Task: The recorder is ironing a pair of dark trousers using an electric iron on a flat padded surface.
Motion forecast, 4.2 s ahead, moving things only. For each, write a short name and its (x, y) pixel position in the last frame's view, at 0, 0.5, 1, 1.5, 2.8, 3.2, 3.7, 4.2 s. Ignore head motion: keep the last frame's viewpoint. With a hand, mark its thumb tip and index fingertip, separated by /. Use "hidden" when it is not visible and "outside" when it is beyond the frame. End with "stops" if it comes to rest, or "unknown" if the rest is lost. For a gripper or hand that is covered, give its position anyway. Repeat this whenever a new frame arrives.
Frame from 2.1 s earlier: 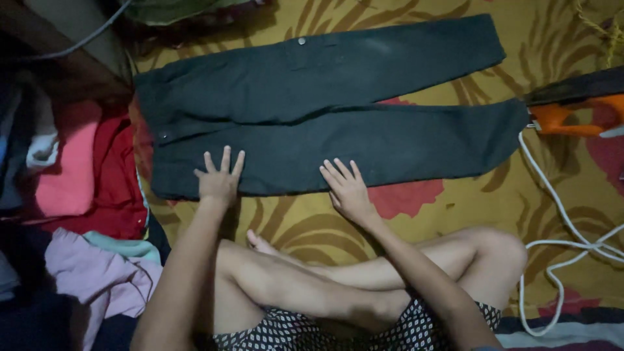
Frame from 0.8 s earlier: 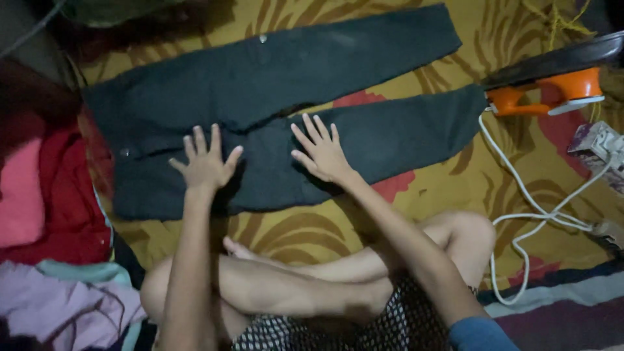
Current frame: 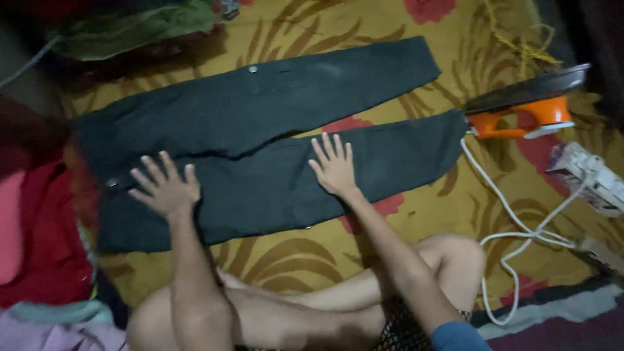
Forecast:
left hand: (191, 165)/(162, 151) (183, 166)/(152, 152) (228, 155)/(204, 138) (230, 155)/(205, 139) (236, 153)/(212, 136) (236, 154)/(213, 138) (239, 165)/(214, 147) (251, 183)/(219, 169)
right hand: (310, 160)/(315, 137) (307, 162)/(312, 138) (263, 164)/(267, 137) (265, 164)/(269, 137) (270, 161)/(274, 135) (270, 163)/(275, 137) (271, 174)/(276, 144) (259, 183)/(264, 141)

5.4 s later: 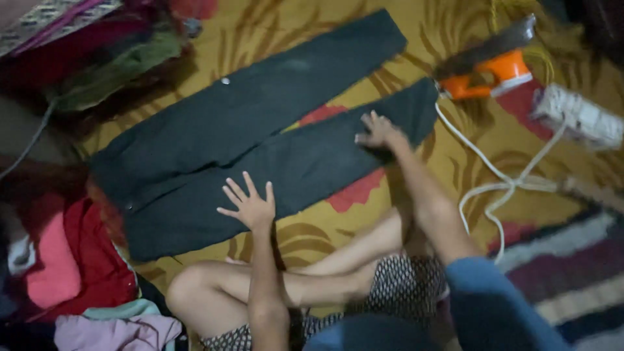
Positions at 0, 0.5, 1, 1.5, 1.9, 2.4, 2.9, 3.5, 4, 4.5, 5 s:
orange and white electric iron: (487, 68) (487, 68) (487, 68) (487, 68) (487, 68) (486, 63) (540, 69) (454, 121) (452, 119) (449, 118) (444, 118)
dark trousers: (255, 146) (270, 139) (276, 135) (276, 131) (288, 124) (272, 126) stops
left hand: (268, 180)/(243, 169) (368, 154)/(354, 128) (373, 167)/(361, 141) (371, 168)/(360, 141) (372, 167)/(360, 140) (372, 168)/(360, 140) (375, 170)/(364, 141) (373, 170)/(361, 140) (371, 175)/(358, 146) stops
right hand: (354, 131)/(361, 110) (393, 140)/(400, 126) (405, 122)/(430, 120) (433, 125)/(454, 121) (451, 116)/(475, 114) (473, 86)/(489, 87) (531, 89)/(540, 85) (443, 120)/(450, 117) (433, 114)/(445, 113) (432, 118)/(444, 115) (423, 113)/(438, 113)

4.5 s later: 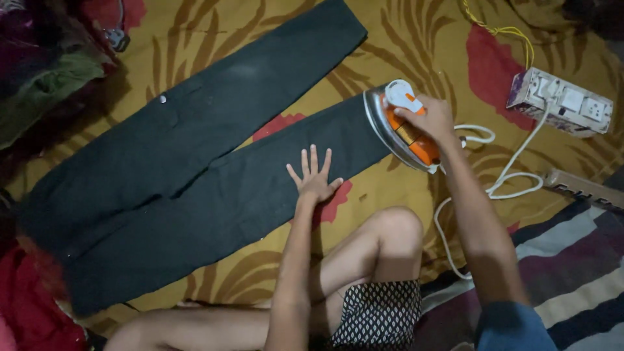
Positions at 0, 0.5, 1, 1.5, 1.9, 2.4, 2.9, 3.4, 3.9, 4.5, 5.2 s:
orange and white electric iron: (405, 127) (397, 129) (396, 131) (390, 121) (393, 128) (390, 129) (385, 132) (378, 126) (375, 124) (374, 145) (359, 135)
left hand: (343, 182)/(327, 150) (341, 182)/(325, 151) (341, 176)/(325, 144) (341, 173)/(326, 141) (343, 171)/(328, 139) (342, 176)/(327, 144) (342, 172)/(325, 141) (342, 174)/(326, 143) (339, 173)/(327, 141) (338, 165)/(307, 133) (326, 164)/(307, 138)
right hand: (398, 110)/(411, 102) (387, 106)/(404, 102) (387, 110)/(402, 106) (381, 97)/(399, 95) (383, 105)/(401, 101) (379, 102)/(398, 100) (372, 107)/(393, 104) (365, 97)/(386, 97) (367, 100)/(382, 93) (363, 124)/(381, 121) (345, 110)/(368, 107)

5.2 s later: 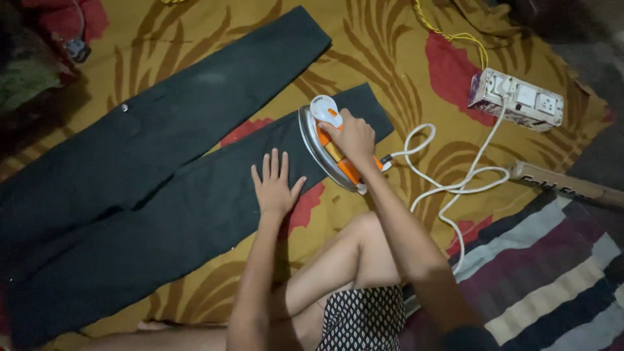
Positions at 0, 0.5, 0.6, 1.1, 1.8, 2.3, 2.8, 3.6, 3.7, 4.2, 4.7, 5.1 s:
orange and white electric iron: (332, 146) (321, 129) (323, 128) (329, 135) (326, 122) (328, 148) (316, 140) (315, 139) (320, 146) (325, 158) (315, 136) (319, 138)
left hand: (304, 178)/(283, 154) (296, 176)/(280, 156) (294, 175)/(280, 156) (295, 171)/(282, 152) (304, 173)/(286, 151) (294, 169)/(285, 152) (296, 170)/(281, 150) (288, 165)/(278, 145) (290, 165)/(281, 146) (293, 179)/(280, 157) (295, 183)/(282, 161) (289, 187)/(282, 162)
right hand: (318, 125)/(340, 121) (312, 99)/(334, 98) (314, 100)/(335, 99) (326, 121)/(343, 117) (326, 100)/(340, 101) (328, 136)/(340, 127) (316, 124)/(330, 121) (315, 125)/(329, 116) (320, 134)/(334, 124) (324, 145)/(337, 136) (316, 122)/(330, 118) (319, 124)/(334, 118)

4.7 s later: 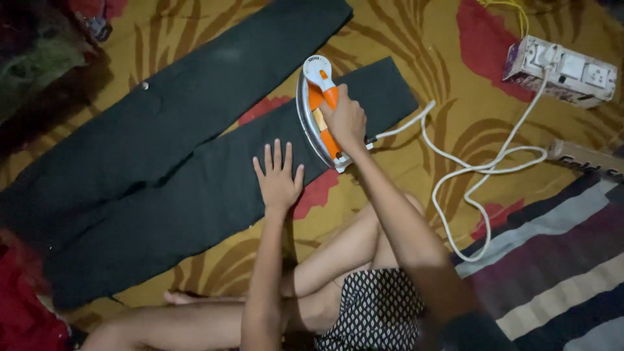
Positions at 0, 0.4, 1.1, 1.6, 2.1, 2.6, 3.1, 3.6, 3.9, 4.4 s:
orange and white electric iron: (322, 117) (326, 119) (321, 137) (321, 127) (320, 126) (319, 118) (317, 130) (324, 157) (314, 154) (305, 137)
left hand: (301, 166)/(288, 142) (295, 170)/(288, 144) (293, 160)/(285, 142) (291, 158)/(277, 141) (285, 161)/(277, 144) (292, 169)/(274, 145) (288, 167)/(271, 144) (292, 164)/(276, 142) (288, 163)/(276, 141) (289, 166)/(277, 146)
right hand: (322, 101)/(338, 97) (326, 104)/(342, 97) (317, 119)/(333, 118) (317, 109)/(332, 91) (320, 108)/(326, 73) (322, 103)/(321, 68) (317, 118)/(316, 80) (324, 148)/(318, 113) (317, 145)/(311, 111) (306, 121)/(307, 86)

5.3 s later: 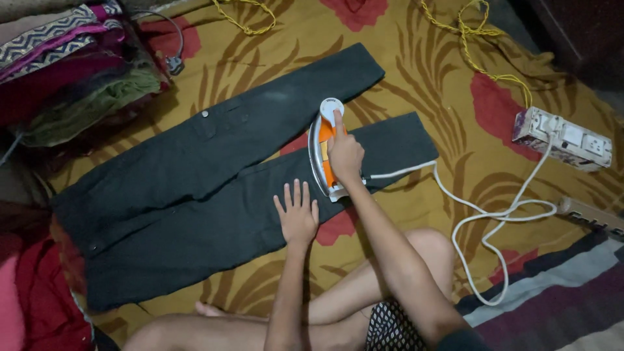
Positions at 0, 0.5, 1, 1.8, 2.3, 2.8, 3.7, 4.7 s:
orange and white electric iron: (330, 151) (333, 169) (340, 197) (335, 189) (332, 174) (332, 179) (336, 208) (323, 181)
left hand: (314, 201)/(304, 182) (313, 202)/(304, 181) (310, 191)/(301, 178) (299, 193)/(305, 185) (309, 208)/(307, 190) (307, 201)/(303, 184) (316, 243)/(298, 216) (323, 264)/(302, 219)
right hand: (331, 137)/(339, 108) (339, 158)/(339, 126) (345, 190)/(345, 156) (342, 180)/(341, 145) (337, 164)/(337, 128) (338, 170)/(337, 135) (340, 208)/(343, 173) (327, 175)/(337, 166)

